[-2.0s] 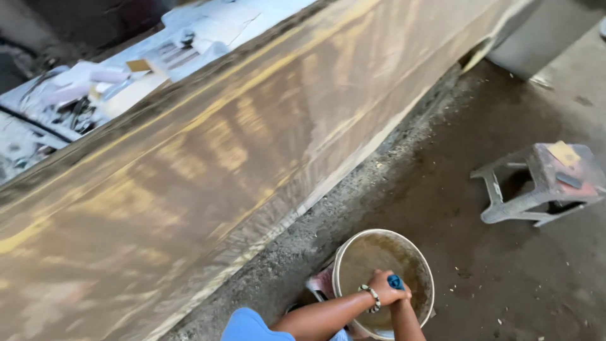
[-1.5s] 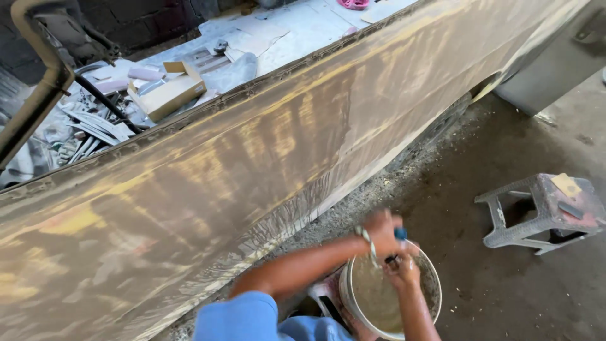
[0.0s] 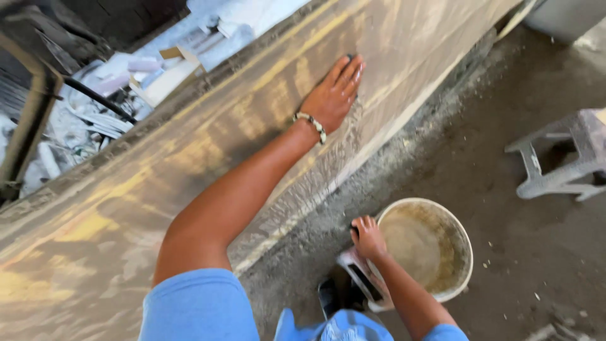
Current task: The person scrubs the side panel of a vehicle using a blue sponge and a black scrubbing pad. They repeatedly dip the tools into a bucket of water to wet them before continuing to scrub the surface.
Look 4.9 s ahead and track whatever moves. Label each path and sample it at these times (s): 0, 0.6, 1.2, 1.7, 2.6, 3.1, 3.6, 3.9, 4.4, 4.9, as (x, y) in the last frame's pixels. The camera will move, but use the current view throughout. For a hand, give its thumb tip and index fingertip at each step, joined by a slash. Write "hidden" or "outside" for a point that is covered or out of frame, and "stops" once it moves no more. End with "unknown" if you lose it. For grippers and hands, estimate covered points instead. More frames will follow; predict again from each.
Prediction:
blue sponge cloth: (350, 59) (291, 136) (283, 161) (276, 179) (234, 232) (253, 186) (283, 117) (269, 108) (204, 156) (184, 260)
black scrubbing pad: (355, 230) (354, 231) (358, 232) (356, 235) (353, 242) (331, 247) (329, 178) (323, 134) (245, 140) (174, 206)
left hand: (346, 100)/(354, 74) (295, 160)/(310, 134) (340, 140)/(346, 124) (274, 204)/(291, 185) (233, 259)/(246, 239) (283, 204)/(297, 183) (283, 142)/(294, 111) (275, 130)/(278, 93) (241, 161)/(227, 138) (201, 244)/(165, 271)
right hand: (352, 230)/(355, 222) (353, 232)/(355, 226) (358, 236)/(360, 229) (355, 239)/(357, 232) (353, 244)/(354, 237) (328, 248)/(331, 240) (325, 184)/(331, 175) (318, 145)/(328, 131) (244, 150)/(247, 126) (183, 214)/(161, 213)

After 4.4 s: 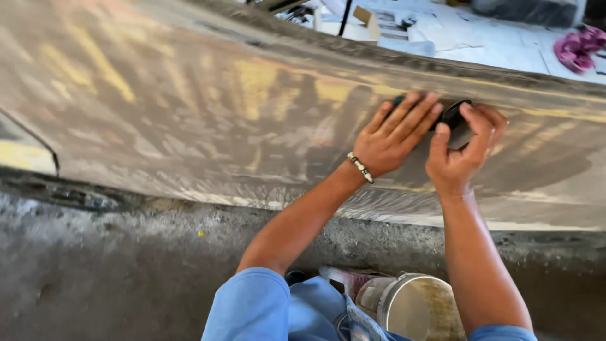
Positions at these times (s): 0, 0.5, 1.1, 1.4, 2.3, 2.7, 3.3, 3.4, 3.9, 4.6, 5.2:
blue sponge cloth: (402, 102) (299, 158) (285, 163) (388, 167) (271, 176) (280, 179) (263, 177) (293, 182) (289, 180) (273, 157) (251, 156)
black scrubbing pad: (454, 116) (366, 115) (378, 117) (386, 107) (380, 111) (387, 114) (382, 105) (380, 103) (371, 100) (362, 108) (363, 106)
left hand: (418, 128)/(438, 104) (320, 158)/(281, 153) (299, 163)/(267, 164) (405, 172)/(382, 157) (273, 174)/(250, 176) (281, 176)/(259, 180) (269, 176)/(248, 179) (297, 184)/(270, 183) (298, 186)/(263, 173) (278, 156)/(247, 151) (250, 153)/(223, 157)
right hand: (444, 122)/(467, 107) (359, 125)/(356, 111) (364, 130)/(365, 116) (385, 123)/(378, 109) (378, 122)/(374, 110) (379, 121)/(377, 110) (375, 114)/(374, 101) (378, 113)/(375, 100) (364, 111)/(366, 100) (358, 117)/(357, 106) (355, 116)/(357, 105)

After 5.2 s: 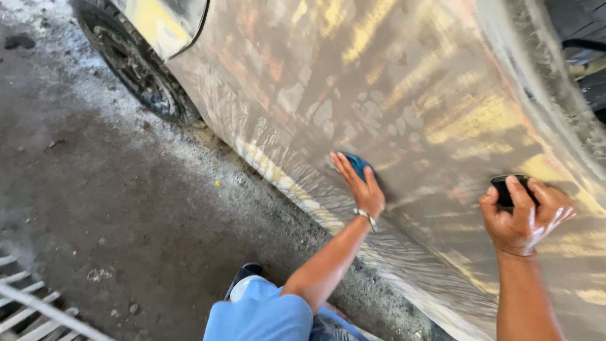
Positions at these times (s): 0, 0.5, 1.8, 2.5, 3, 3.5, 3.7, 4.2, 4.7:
blue sponge cloth: (358, 166) (446, 188) (348, 124) (367, 175) (309, 144) (387, 240) (383, 244) outside outside
black scrubbing pad: (511, 189) (475, 153) (461, 147) (462, 141) (463, 135) (438, 168) (420, 259) outside outside
left hand: (359, 163)/(332, 152) (458, 194)/(455, 168) (352, 126)/(326, 107) (366, 174)/(340, 159) (315, 144)/(292, 135) (385, 228)/(376, 218) (382, 235)/(390, 244) outside outside
right hand: (494, 192)/(507, 185) (460, 160)/(466, 147) (448, 153)/(454, 140) (446, 148)/(455, 133) (448, 138)/(454, 126) (423, 174)/(435, 157) (413, 257)/(424, 244) outside outside

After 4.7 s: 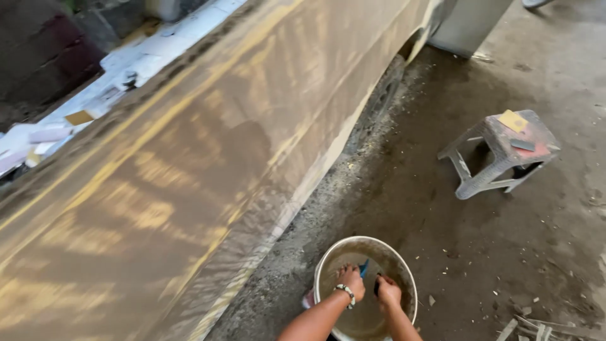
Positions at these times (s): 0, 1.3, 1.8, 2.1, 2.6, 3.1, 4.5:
blue sponge cloth: (364, 270) (394, 295) (380, 282) (376, 276) (375, 274) (372, 261) (326, 241)
black scrubbing pad: (378, 285) (374, 268) (369, 266) (367, 265) (363, 263) hidden (367, 269)
left hand: (359, 281)/(355, 265) (392, 302)/(394, 291) (377, 282)/(378, 269) (382, 291)/(382, 285) (379, 280)/(378, 273) (371, 265)/(364, 255) (324, 246)/(329, 230)
right hand: (379, 273)/(378, 275) (367, 283)/(364, 285) unknown

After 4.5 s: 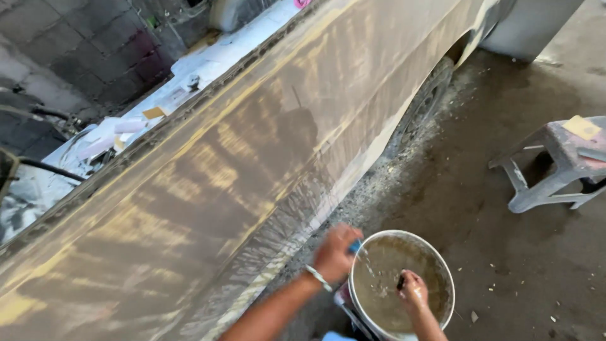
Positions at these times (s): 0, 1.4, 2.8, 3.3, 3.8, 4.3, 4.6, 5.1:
blue sponge cloth: (354, 247) (286, 98) (291, 79) (286, 75) (283, 71) (287, 84) stops
black scrubbing pad: (401, 282) (301, 112) (327, 46) (326, 56) (325, 66) (324, 76) (302, 108) (336, 97)
left hand: (351, 252)/(358, 237) (274, 112)/(289, 86) (290, 85)/(292, 69) (286, 90)/(286, 63) (286, 69)/(279, 57) (279, 106)/(289, 79) (273, 101)/(289, 80) (274, 97)/(289, 79)
right hand: (405, 272)/(403, 272) (302, 109)/(311, 98) (317, 51)/(325, 45) (294, 86)/(299, 72) (284, 103)/(286, 93) (314, 88)/(318, 80) (302, 115)/(307, 107) (325, 103)/(330, 100)

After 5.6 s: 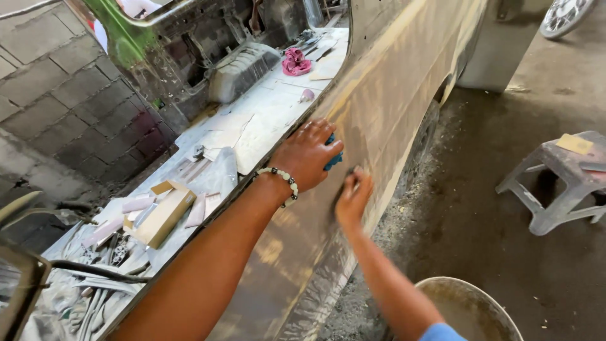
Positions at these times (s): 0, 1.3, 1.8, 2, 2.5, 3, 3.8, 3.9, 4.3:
black scrubbing pad: (353, 178) (340, 219) (354, 192) (345, 204) (333, 206) (353, 173) (349, 161) (338, 180) (346, 167)
left hand: (321, 168)/(335, 147) (322, 169)/(336, 147) (322, 167)/(336, 147) (322, 169)/(336, 147) (322, 171)/(335, 149) (324, 169)/(337, 149) (328, 170)/(337, 147) (328, 167)/(337, 146) (332, 162)/(339, 146)
right hand: (350, 178)/(355, 173) (340, 214)/(347, 209) (349, 198)/(353, 195) (346, 200)/(352, 196) (334, 208)/(338, 201) (346, 181)/(350, 174) (342, 169)/(346, 162) (332, 185)/(336, 178) (336, 172)/(341, 164)

